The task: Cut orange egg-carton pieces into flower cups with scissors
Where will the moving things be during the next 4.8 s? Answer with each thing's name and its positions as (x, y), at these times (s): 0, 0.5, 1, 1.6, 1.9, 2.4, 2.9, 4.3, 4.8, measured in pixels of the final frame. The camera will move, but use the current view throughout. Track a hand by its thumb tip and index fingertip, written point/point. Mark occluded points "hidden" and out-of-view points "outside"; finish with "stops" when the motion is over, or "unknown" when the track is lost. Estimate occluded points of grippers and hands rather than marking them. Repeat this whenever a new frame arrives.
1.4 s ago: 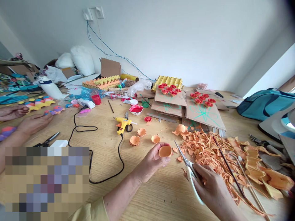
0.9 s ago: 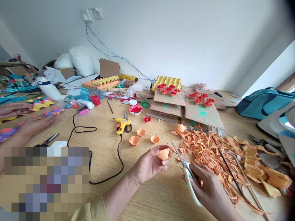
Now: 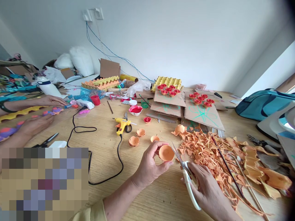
orange egg-carton cup: (166, 153) (168, 159) (167, 158) (166, 152) (165, 152) (164, 157) (164, 157) (162, 156) (165, 151)
left hand: (174, 161)/(169, 147) (176, 167)/(169, 153) (175, 165)/(168, 151) (168, 154)/(168, 145) (161, 149)/(164, 149) (161, 148)/(170, 160) (160, 147)/(168, 159) (159, 145)/(163, 159) (166, 153)/(168, 145)
right hand: (183, 177)/(187, 182) (181, 179)/(184, 181) (181, 179)/(181, 178) (183, 177)/(187, 180) (183, 177)/(187, 181) (181, 180)/(187, 182) (182, 177)/(186, 177) (185, 181)/(179, 183) (180, 178)/(180, 184)

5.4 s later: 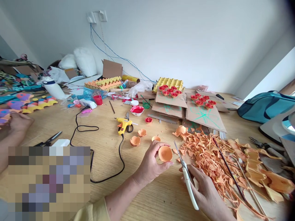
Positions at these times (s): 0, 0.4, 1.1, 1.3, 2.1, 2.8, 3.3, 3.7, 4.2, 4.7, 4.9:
orange egg-carton cup: (165, 154) (165, 158) (165, 157) (167, 160) (170, 165) (169, 162) (166, 156) (165, 154) (164, 153) (168, 159) (169, 162)
left hand: (174, 163)/(169, 147) (176, 167)/(168, 154) (175, 165)/(170, 154) (176, 169)/(172, 156) (179, 176)/(177, 160) (174, 174)/(175, 154) (174, 169)/(171, 152) (172, 165)/(170, 148) (170, 162)/(169, 150) (172, 168)/(175, 158) (173, 170)/(176, 161)
right hand: (181, 177)/(184, 183) (180, 178)/(185, 184) (181, 180)/(188, 186) (182, 179)/(188, 183) (183, 180)/(190, 183) (186, 177)/(194, 185) (183, 176)/(192, 185) (183, 176)/(189, 182) (182, 177)/(191, 184) (184, 178)/(188, 180) (185, 180)/(188, 179)

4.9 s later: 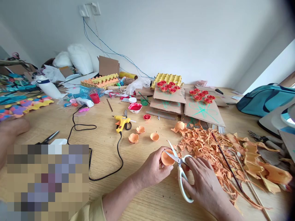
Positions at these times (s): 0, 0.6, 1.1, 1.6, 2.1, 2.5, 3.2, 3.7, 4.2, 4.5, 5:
white-handled scissors: (180, 161) (181, 164) (181, 165) (181, 166) (181, 166) (182, 165) (181, 167) (181, 167) (181, 164) (180, 167) (181, 169)
left hand: (171, 166)/(174, 156) (170, 167)/(176, 157) (171, 170)/(169, 154) (169, 174)/(170, 159) (167, 170)/(171, 157) (174, 167)/(170, 153) (171, 171)/(173, 160) (171, 173)/(168, 155) (170, 170)/(173, 159) (169, 170)/(172, 162) (173, 176)/(167, 159)
right hand: (184, 175)/(187, 174) (184, 176)/(191, 180) (183, 174)/(191, 181) (182, 177)/(190, 181) (182, 176)/(190, 182) (184, 174)/(190, 181) (182, 177)/(191, 183) (182, 176)/(190, 184) (183, 176)/(190, 180) (182, 179)/(191, 184) (182, 180)/(191, 186)

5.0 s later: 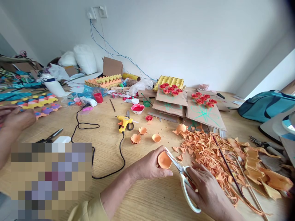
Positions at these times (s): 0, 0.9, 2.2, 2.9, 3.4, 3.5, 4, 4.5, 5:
left hand: (175, 177)/(169, 160) (169, 172)/(171, 167) (170, 168)/(169, 163) (172, 169)/(171, 157) (171, 171)/(172, 161) (170, 170)/(170, 162) (168, 171)/(166, 166) (168, 177)/(170, 171) (169, 180)/(172, 170)

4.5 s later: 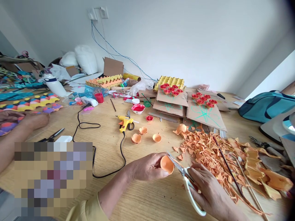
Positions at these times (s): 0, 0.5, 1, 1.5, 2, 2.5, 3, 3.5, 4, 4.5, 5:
orange egg-carton cup: (167, 165) (167, 164) (165, 153) (166, 150) (165, 153) (166, 157) (166, 158) (167, 159) (167, 150) (161, 148) (164, 151)
white-handled scissors: (185, 173) (186, 170) (188, 166) (186, 167) (185, 166) (183, 169) (183, 169) (184, 173) (190, 162) (189, 162) (187, 162)
left hand: (169, 176)/(170, 170) (169, 179)/(172, 169) (172, 167)/(171, 149) (168, 155)/(170, 146) (169, 156)/(169, 153) (171, 160)/(170, 163) (170, 162)/(169, 163) (168, 163)/(168, 161) (173, 163)/(169, 146) (167, 157)/(166, 143) (171, 161)/(168, 148)
right hand: (185, 183)/(194, 192) (187, 178)/(193, 187) (188, 173)/(193, 181) (186, 175)/(191, 182) (187, 176)/(193, 179) (186, 178)/(191, 180) (186, 179)/(191, 181) (186, 182)/(194, 190) (189, 171)/(196, 179) (188, 171)/(194, 178) (187, 171)/(193, 177)

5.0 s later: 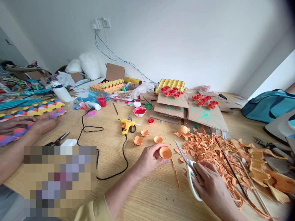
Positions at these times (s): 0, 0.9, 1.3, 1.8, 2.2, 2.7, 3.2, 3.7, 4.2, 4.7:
orange egg-carton cup: (165, 153) (159, 154) (164, 162) (167, 166) (167, 167) (166, 165) (147, 141) (151, 149) stops
white-handled scissors: (189, 164) (184, 168) (182, 171) (181, 171) (182, 171) (184, 170) (183, 168) (176, 171) (187, 158) (183, 154)
thin orange egg-carton strip: (176, 174) (176, 174) (176, 174) (176, 174) (176, 174) (176, 174) (176, 174) (170, 164) hidden hidden
left hand: (173, 162)/(169, 149) (161, 161)/(161, 147) (166, 170)/(169, 156) (168, 174)/(172, 161) (167, 175)/(172, 161) (167, 175)/(171, 158) (149, 146)/(147, 135) (153, 154)/(153, 147) (152, 154)/(151, 144) (156, 158)/(153, 146)
right hand: (189, 173)/(195, 179) (185, 177)/(193, 185) (183, 181)/(190, 188) (182, 182)/(189, 187) (183, 182)/(190, 186) (186, 178)/(193, 186) (184, 176)/(192, 181) (178, 178)/(186, 183) (188, 167)/(196, 173) (183, 165)/(187, 164)

